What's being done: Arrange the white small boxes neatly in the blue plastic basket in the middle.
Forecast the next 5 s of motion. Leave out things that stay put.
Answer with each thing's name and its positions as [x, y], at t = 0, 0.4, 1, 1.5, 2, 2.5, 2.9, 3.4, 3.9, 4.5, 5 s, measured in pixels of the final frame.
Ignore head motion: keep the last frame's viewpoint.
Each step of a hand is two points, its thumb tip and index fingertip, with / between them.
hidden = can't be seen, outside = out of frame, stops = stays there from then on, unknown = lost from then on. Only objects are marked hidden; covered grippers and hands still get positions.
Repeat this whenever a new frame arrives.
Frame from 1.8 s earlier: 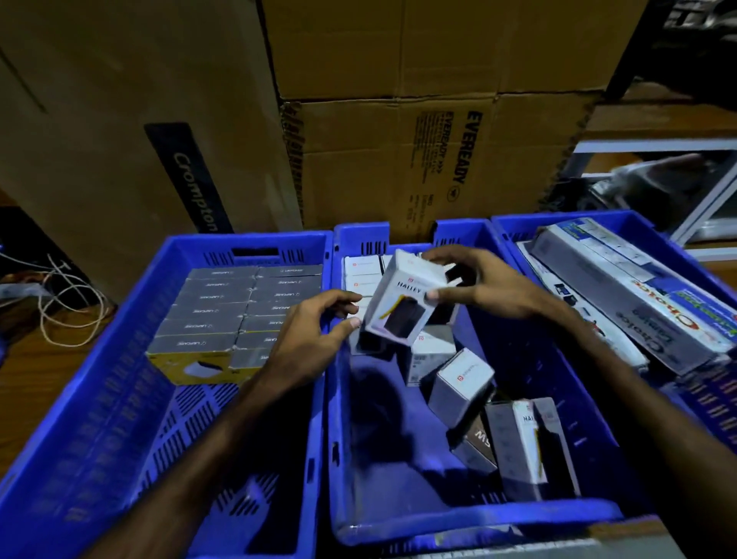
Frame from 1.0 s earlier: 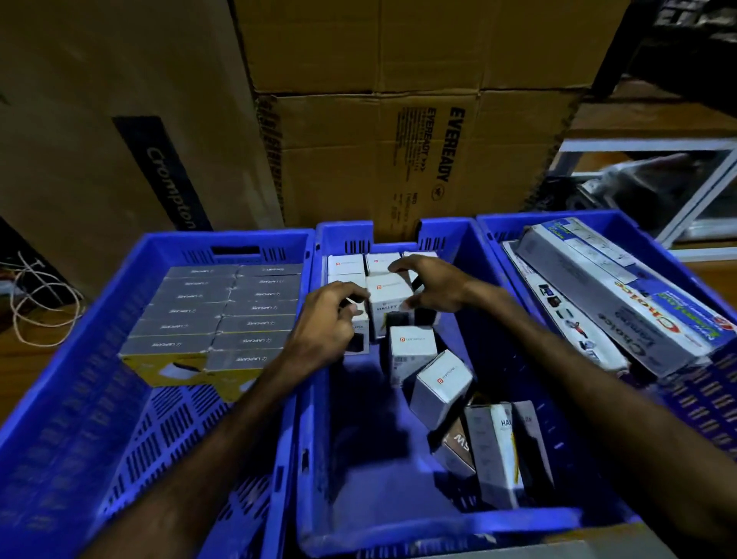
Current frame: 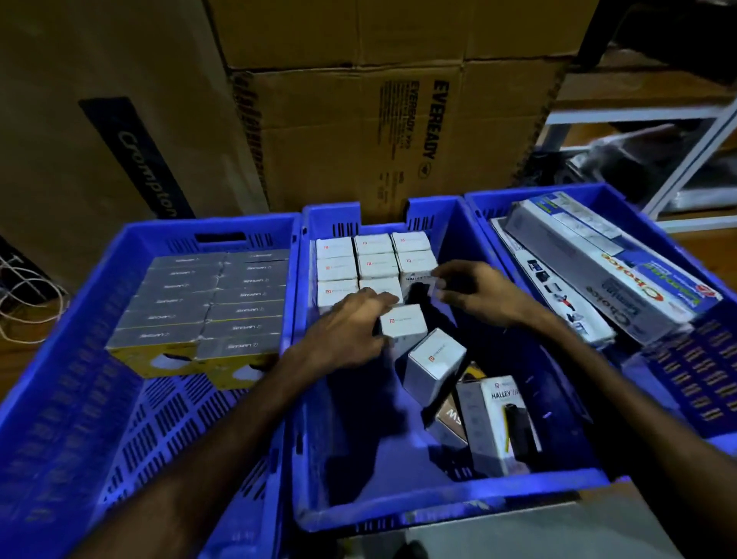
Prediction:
small white Halley box: [403, 327] [411, 322] [388, 313] [421, 314] [463, 290] [444, 272] [419, 296] [418, 295] [429, 295] stops
small white Halley box: [433, 365] [433, 365] [433, 365] [433, 365] [433, 365] [433, 365] [433, 365] [433, 365] [441, 351] [418, 336] [348, 330]
left hand: [385, 339]/[393, 300] [404, 341]/[405, 301] [346, 323]/[364, 273] [375, 318]/[395, 262] [442, 311]/[434, 275] [421, 308]/[397, 267] [378, 285]/[369, 270] [416, 326]/[409, 318] [462, 369]/[437, 333] [378, 316]/[402, 283] [358, 329]/[365, 284]
right hand: [438, 296]/[435, 280] [461, 305]/[455, 289] [440, 290]/[428, 282] [440, 293]/[412, 308] [451, 289]/[433, 242] [459, 280]/[453, 244] [435, 292]/[439, 269] [437, 293]/[444, 279] [453, 302]/[453, 288] [443, 323]/[422, 299] [362, 347]/[375, 326]

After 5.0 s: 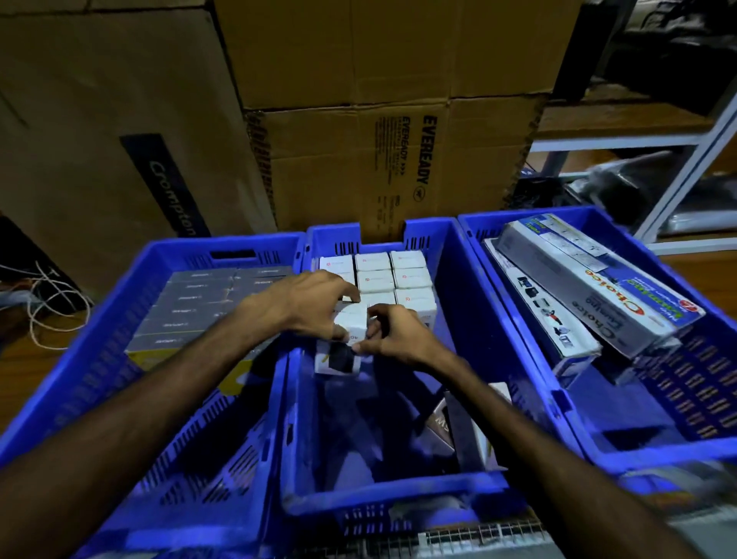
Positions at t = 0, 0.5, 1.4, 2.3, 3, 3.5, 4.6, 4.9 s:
small white Halley box: [481, 426] [481, 426] [481, 426] [437, 402] [383, 344] [381, 336] hidden hidden
small white Halley box: [439, 424] [439, 424] [439, 424] [439, 424] [439, 424] [439, 424] [432, 347] [443, 354]
left hand: [349, 335]/[358, 295] [345, 342]/[347, 298] [481, 405]/[446, 364] [419, 404]/[424, 347] [369, 373]/[364, 356] [425, 400]/[404, 373] [419, 373]/[424, 361] [417, 360]/[428, 361]
right hand: [354, 353]/[366, 334] [467, 328]/[470, 304] [495, 313]/[481, 308] [456, 402]/[459, 363] [393, 350]/[392, 310] [394, 346]/[404, 328] [488, 333]/[479, 326] [490, 325]/[483, 290]

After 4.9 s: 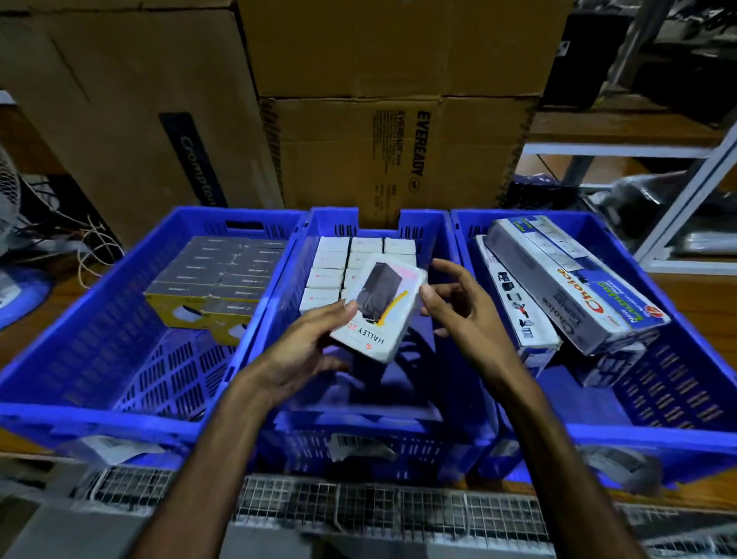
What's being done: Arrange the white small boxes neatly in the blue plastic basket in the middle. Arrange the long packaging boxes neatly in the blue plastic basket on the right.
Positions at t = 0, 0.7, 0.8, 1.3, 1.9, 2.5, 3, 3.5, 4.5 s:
small white Halley box: [378, 308] [397, 304] [400, 302] [400, 321] stops
long Choice extension socket box: [573, 282] [573, 282] [573, 282] [573, 282] [573, 282] [573, 282] [580, 273] [565, 272] [612, 255]
long Choice extension socket box: [516, 304] [516, 304] [516, 304] [516, 304] [516, 304] [516, 304] [516, 304] [539, 318] [528, 285]
left hand: [357, 311]/[373, 318] [377, 273]/[373, 257] [383, 276]/[380, 258] [393, 322]/[407, 292] [389, 320]/[395, 287] [396, 320]/[404, 278] [544, 297]/[552, 280] [568, 295]/[537, 286] [623, 262]/[585, 268]
right hand: [420, 287]/[430, 263] [393, 329]/[408, 309] [394, 326]/[421, 303] [453, 353]/[464, 329] [455, 358]/[460, 337] [474, 363]/[467, 338] [589, 310]/[596, 280] [582, 300]/[618, 251] [593, 330]/[649, 284]

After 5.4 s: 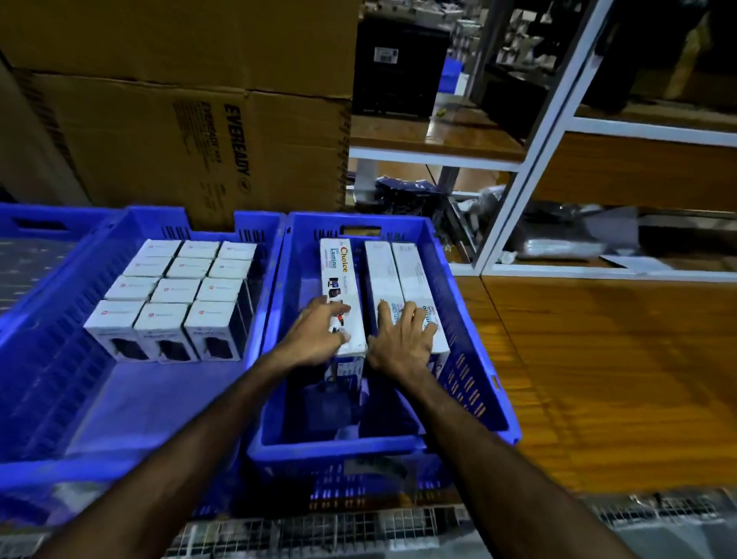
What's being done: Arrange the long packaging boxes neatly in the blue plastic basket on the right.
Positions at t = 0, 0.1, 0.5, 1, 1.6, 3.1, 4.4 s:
long Choice extension socket box: [342, 299] [340, 300] [340, 301] [335, 297] [321, 278] [338, 237] [358, 303]
left hand: [347, 339]/[346, 312] [348, 345]/[345, 312] [349, 336]/[334, 309] [358, 318]/[329, 285] [283, 311]/[285, 294] [327, 291]/[328, 281] [341, 331]/[358, 324]
right hand: [371, 336]/[387, 301] [364, 339]/[387, 302] [384, 362]/[406, 325] [406, 354]/[413, 342] [340, 290]/[348, 286] [359, 232]/[361, 171] [437, 309]/[457, 271]

